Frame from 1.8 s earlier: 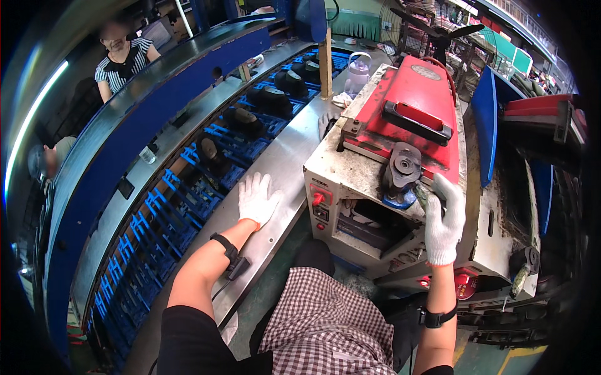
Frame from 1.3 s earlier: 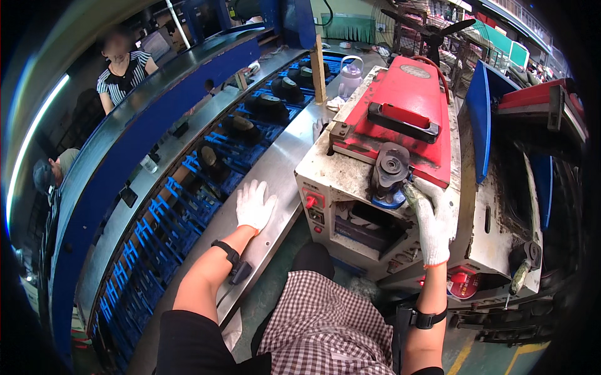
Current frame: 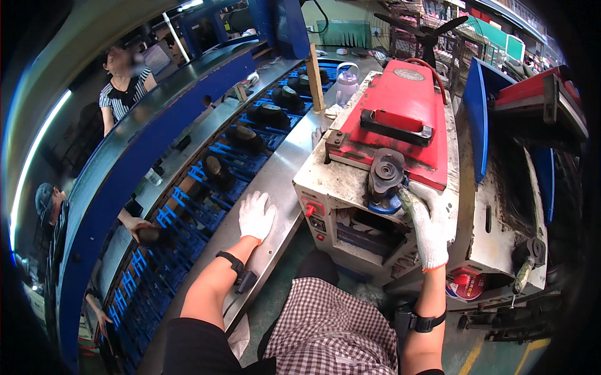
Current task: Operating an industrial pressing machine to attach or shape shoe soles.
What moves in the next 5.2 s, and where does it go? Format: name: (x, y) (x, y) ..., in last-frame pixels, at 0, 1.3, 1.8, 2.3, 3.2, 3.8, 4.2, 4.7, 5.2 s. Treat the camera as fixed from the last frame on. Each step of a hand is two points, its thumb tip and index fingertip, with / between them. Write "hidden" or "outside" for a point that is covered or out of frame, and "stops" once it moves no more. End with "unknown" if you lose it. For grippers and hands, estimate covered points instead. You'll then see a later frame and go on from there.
red press lid with black handle: (533, 98) (533, 98) (533, 98) (533, 98) (546, 111) (547, 161) (527, 169) (527, 160) (524, 162)
cam lock lever with taped handle: (530, 261) (530, 261) (530, 261) (530, 261) (530, 261) (537, 247) (529, 254) (528, 249) (528, 249)
black shoe on a last: (157, 236) hidden (198, 229) (485, 223) (514, 187) hidden hidden hidden hidden
left hand: (273, 207)/(266, 194) (156, 235)/(146, 218) (184, 257)/(207, 232) (448, 263)/(444, 207) unknown
right hand: (413, 203)/(413, 186) (410, 203)/(409, 185) (406, 205)/(418, 182) (514, 267)/(501, 209) (510, 183)/(522, 165) (503, 255)/(517, 225) (507, 282)/(512, 273) (549, 227)/(556, 210) (537, 215)/(541, 204)

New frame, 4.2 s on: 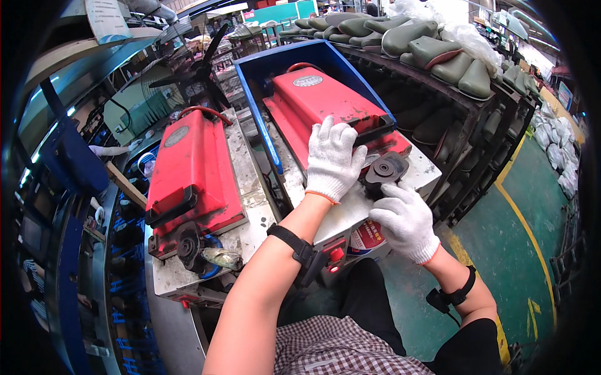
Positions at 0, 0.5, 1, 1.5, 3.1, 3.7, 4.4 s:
red press lid with black handle: (331, 112) (316, 110) (309, 119) stops
cam lock lever with taped handle: (385, 178) (366, 191) stops
left hand: (362, 149)/(353, 132) (362, 152)/(353, 131) (192, 209)/(185, 204) (211, 202)/(195, 203) (199, 196)/(191, 199) (193, 192)/(187, 194) (198, 196)/(190, 196)
right hand: (383, 221)/(377, 214) (387, 137)/(381, 117) (368, 138)/(364, 127) stops

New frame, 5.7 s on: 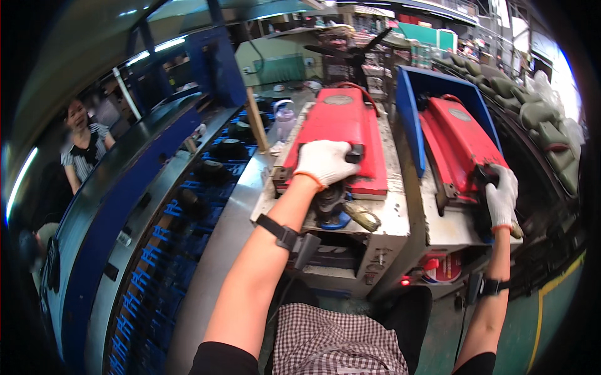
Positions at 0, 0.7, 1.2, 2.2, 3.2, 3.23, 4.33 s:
red press lid with black handle: (340, 133) (340, 133) (343, 134) (337, 69) (326, 82) stops
cam lock lever with taped handle: (345, 206) (345, 208) (329, 203) stops
black shoe on a last: hidden hidden hidden (341, 159) (190, 233) (188, 234) (178, 229)
left hand: (358, 168)/(343, 160) (364, 164)/(348, 163) (363, 159)/(348, 159) (330, 114)/(317, 71) (192, 225)/(195, 227) (189, 226)/(191, 228) (169, 259)/(168, 259)
right hand: (495, 184)/(495, 168) (360, 209)/(346, 199) (282, 240)/(298, 208) (333, 154)/(344, 128) (386, 199)/(382, 182) (386, 199)/(383, 183) (386, 200)/(383, 189)

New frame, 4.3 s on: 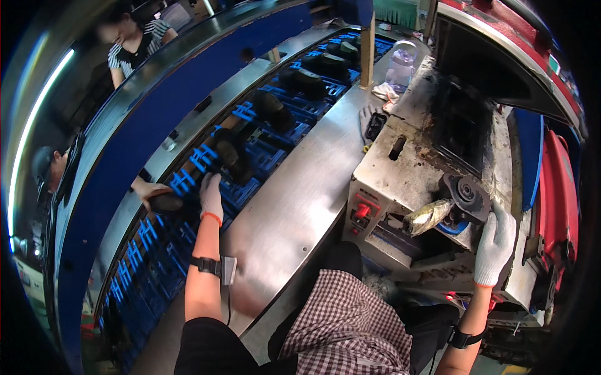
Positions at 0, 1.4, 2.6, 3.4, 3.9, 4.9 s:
red press lid with black handle: (502, 56) (502, 56) (513, 69) (485, 120) stops
cam lock lever with taped handle: (449, 203) (449, 203) (449, 203) (459, 198) (480, 213) (480, 213)
black shoe on a last: (171, 203) (248, 179) (476, 131) hidden hidden hidden
left hand: (217, 174)/(215, 172) (211, 210)/(236, 182) unknown
right hand: (495, 218)/(498, 204) (428, 231)/(434, 191) (468, 113)/(477, 116) (432, 217)/(410, 192) (521, 269)/(517, 245) (556, 292)/(552, 295)

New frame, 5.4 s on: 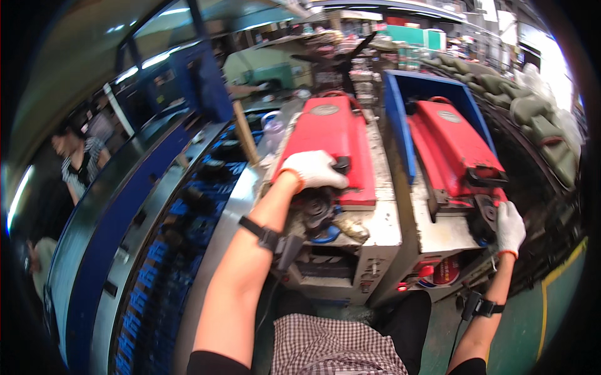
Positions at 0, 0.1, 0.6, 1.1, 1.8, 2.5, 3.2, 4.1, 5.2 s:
red press lid with black handle: (454, 150) (454, 150) (454, 150) (454, 150) (454, 150) (454, 150) (454, 150) (485, 96) (459, 98)
cam lock lever with taped handle: (488, 217) (488, 217) (488, 217) (488, 217) (488, 217) (488, 219) (494, 221) (487, 230) (487, 230)
black shoe on a last: hidden hidden hidden hidden hidden hidden hidden (464, 172) (338, 295)
left hand: (345, 185)/(328, 178) (346, 183)/(331, 176) (339, 183)/(332, 176) (336, 182)/(332, 173) (334, 180)/(326, 174) (330, 178)/(324, 169) (441, 214)/(452, 191) (483, 113)/(479, 82) (315, 286)/(287, 225)
right hand: (503, 202)/(503, 205) (506, 204)/(506, 205) (507, 204)/(507, 204) (510, 216)/(509, 203) (505, 202)/(506, 202) (501, 201)/(502, 204) (492, 231)/(498, 229) (447, 173)/(462, 153) (399, 303)/(370, 289)

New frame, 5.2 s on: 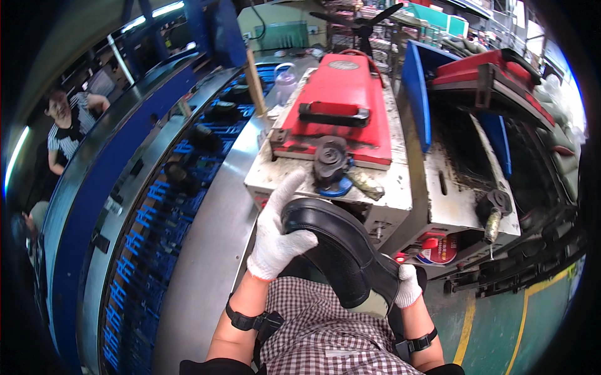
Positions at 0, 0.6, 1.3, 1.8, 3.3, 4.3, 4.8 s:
cam lock lever with taped handle: (345, 171) (345, 171) (345, 171) (345, 171) (335, 172) (336, 161) (340, 159)
black shoe on a last: (343, 253) (304, 255) (174, 215) (167, 201) stops
black shoe on a last: hidden hidden hidden hidden (124, 283) (124, 283) (134, 259)
left hand: (324, 239)/(296, 171) (240, 232)/(234, 207) (176, 207)/(173, 205) (174, 200)/(155, 197) (361, 134)/(343, 125) (227, 180)/(210, 160) (126, 249)/(133, 264)
right hand: (400, 272)/(370, 254) (358, 263)/(329, 259) (408, 211)/(408, 184) (401, 203)/(398, 183) (338, 180)/(347, 157) (347, 177)/(352, 153) (358, 173)/(359, 150)

